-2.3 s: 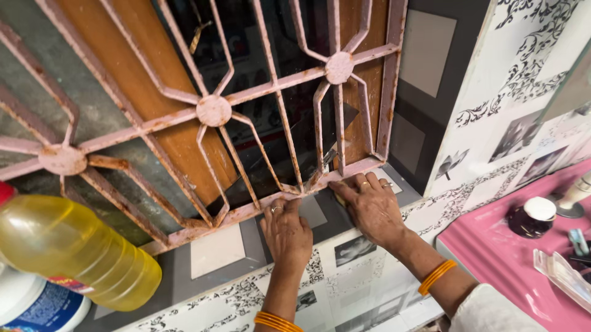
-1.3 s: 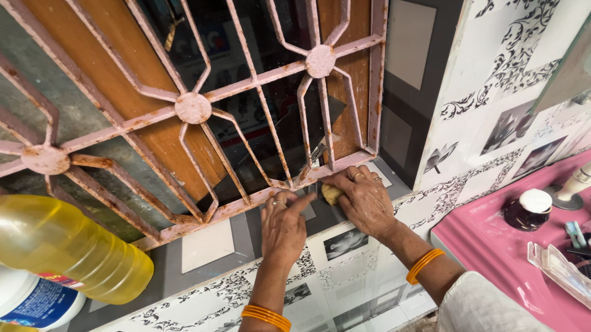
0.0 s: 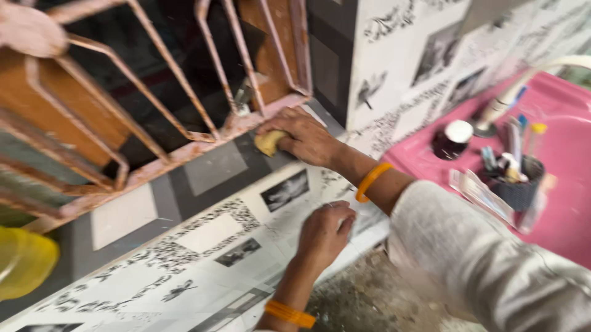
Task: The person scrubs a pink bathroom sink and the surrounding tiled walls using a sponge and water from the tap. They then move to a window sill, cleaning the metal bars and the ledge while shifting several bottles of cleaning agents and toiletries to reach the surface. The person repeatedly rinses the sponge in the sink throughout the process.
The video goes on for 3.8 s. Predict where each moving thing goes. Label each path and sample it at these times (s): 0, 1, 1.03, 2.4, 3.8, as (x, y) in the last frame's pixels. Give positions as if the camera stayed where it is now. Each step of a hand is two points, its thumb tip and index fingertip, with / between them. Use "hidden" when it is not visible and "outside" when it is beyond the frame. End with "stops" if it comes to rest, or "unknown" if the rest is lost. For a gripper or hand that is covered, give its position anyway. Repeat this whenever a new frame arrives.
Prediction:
yellow sponge: (271, 142) (287, 117) (274, 124) hidden (135, 246)
left hand: (347, 218)/(348, 213) (172, 173)/(165, 171) (170, 173)/(163, 170) (117, 187)/(129, 178) (40, 234)/(57, 201)
right hand: (284, 144)/(262, 132) (295, 134)/(290, 118) (284, 142)/(278, 127) (190, 196)/(178, 190) (133, 246)/(121, 248)

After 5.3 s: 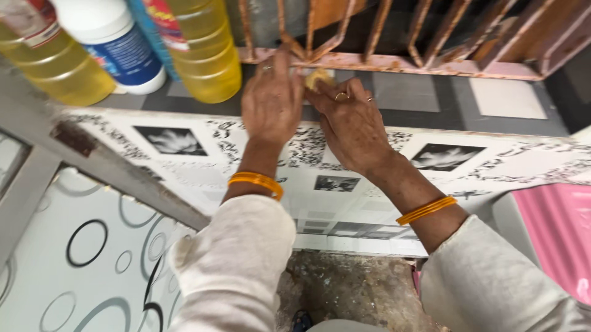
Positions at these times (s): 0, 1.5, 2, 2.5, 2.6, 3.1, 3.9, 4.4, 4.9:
yellow sponge: (319, 81) hidden outside outside outside outside (575, 97) (490, 95) (354, 96)
left hand: (300, 72)/(286, 47) (513, 120)/(516, 93) (506, 118)/(512, 95) outside outside outside (482, 106)/(484, 91) (496, 93)/(496, 82) (330, 70)/(332, 72)
right hand: (334, 116)/(314, 92) outside outside outside outside outside (545, 131)/(558, 90) (504, 129)/(498, 107) (377, 131)/(357, 111)

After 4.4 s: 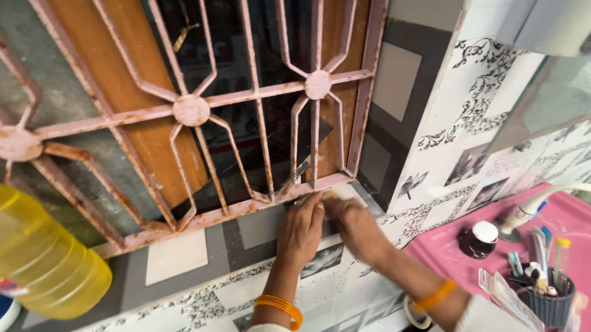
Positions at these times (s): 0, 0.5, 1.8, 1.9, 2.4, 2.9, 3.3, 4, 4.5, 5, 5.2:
yellow sponge: (331, 196) (227, 239) (247, 235) (226, 241) (308, 208) (159, 258) hidden hidden hidden (223, 243) (150, 271)
full yellow bottle with red cap: (46, 258) (46, 258) (46, 258) (46, 258) (46, 258) (46, 258) (9, 243) (214, 188) (328, 157) (319, 164) (319, 164)
left hand: (321, 204)/(322, 193) (189, 235)/(199, 230) (136, 249)/(168, 238) (128, 251)/(162, 237) (138, 258)/(156, 240) (90, 314)/(63, 309) (88, 285)/(6, 296) (236, 244)/(197, 229) (334, 218)/(299, 195) (138, 281)/(107, 266) (45, 303)/outside
right hand: (351, 216)/(340, 202) (258, 259)/(236, 250) (253, 254)/(229, 243) (228, 268)/(208, 253) (302, 226)/(288, 210) (174, 280)/(146, 267) (106, 280)/(114, 241) (216, 247)/(238, 199) (319, 213)/(338, 180) (220, 246)/(231, 234) (150, 290)/(134, 276)

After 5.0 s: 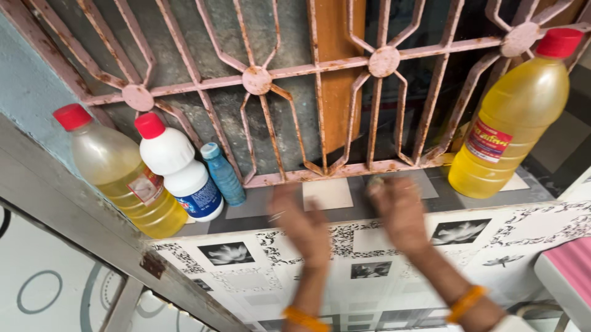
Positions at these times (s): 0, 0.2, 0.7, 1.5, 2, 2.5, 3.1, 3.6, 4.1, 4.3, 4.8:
yellow sponge: (375, 187) (309, 198) (321, 201) (372, 183) (304, 189) (265, 206) (274, 193) (294, 205) (338, 211) (266, 212) (263, 191)
small blue bottle: (223, 174) (223, 174) (225, 168) (331, 148) (384, 152) (375, 157) stops
white bottle with red cap and blue label: (179, 170) (179, 170) (179, 170) (179, 170) (179, 170) (179, 170) (175, 163) (231, 147) (323, 137) (340, 137) (343, 144)
left hand: (311, 200)/(295, 182) (252, 199)/(217, 189) (252, 187)/(217, 179) (346, 166)/(327, 161) (395, 174)/(372, 163) (244, 182)/(243, 174) (216, 195)/(159, 194) (264, 174)/(223, 171) (340, 175)/(305, 158) (356, 181)/(322, 161) (319, 187)/(282, 155)
right hand: (374, 189)/(382, 181) (308, 212)/(297, 199) (328, 210)/(316, 198) (364, 211)/(354, 187) (305, 220)/(298, 195) (266, 238)/(257, 230) (283, 214)/(259, 204) (308, 228)/(287, 210) (318, 240)/(312, 230) (272, 235)/(256, 218) (272, 223)/(260, 198)

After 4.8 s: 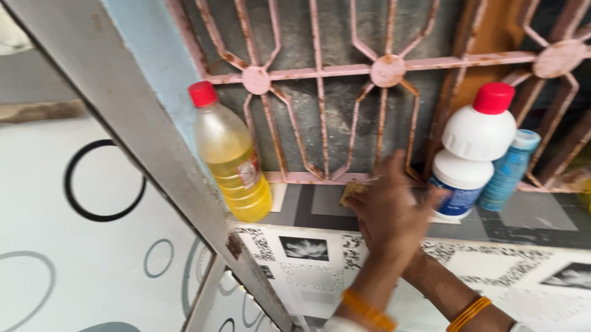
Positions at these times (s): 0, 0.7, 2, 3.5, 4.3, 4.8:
yellow sponge: (355, 193) (339, 202) (282, 191) (305, 196) (310, 217) (284, 239)
half-full clear bottle with red cap: (231, 157) (238, 145) (405, 146) stops
left hand: (431, 199)/(392, 158) (272, 179)/(219, 177) (246, 201)/(248, 179) (265, 185)/(255, 166) (266, 185)/(255, 166) (247, 203)/(251, 183)
right hand: (361, 228)/(350, 199) (339, 225)/(326, 213) (272, 210)/(263, 195) (307, 222)/(291, 202) (324, 246)/(295, 227) (298, 255)/(278, 251)

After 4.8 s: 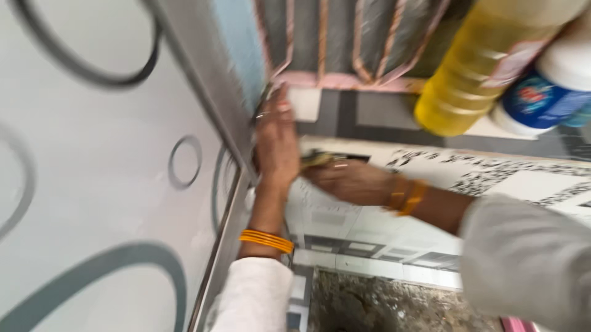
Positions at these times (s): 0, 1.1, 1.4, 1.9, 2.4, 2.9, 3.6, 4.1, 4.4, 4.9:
yellow sponge: (317, 160) (353, 165) (358, 152) (370, 123) (413, 145) (363, 152) (287, 147) (338, 154) (409, 201) (370, 154)
left hand: (285, 109)/(283, 87) (317, 109)/(313, 101) (318, 104)/(308, 105) (341, 131)/(335, 107) unknown
right hand: (332, 177)/(310, 172) (364, 189)/(347, 187) (318, 171)/(309, 163) (372, 163)/(361, 158) (419, 180)/(405, 177) (353, 184)/(342, 175) (298, 175)/(284, 166) (352, 181)/(349, 166) (414, 216)/(396, 210) (375, 185)/(360, 179)

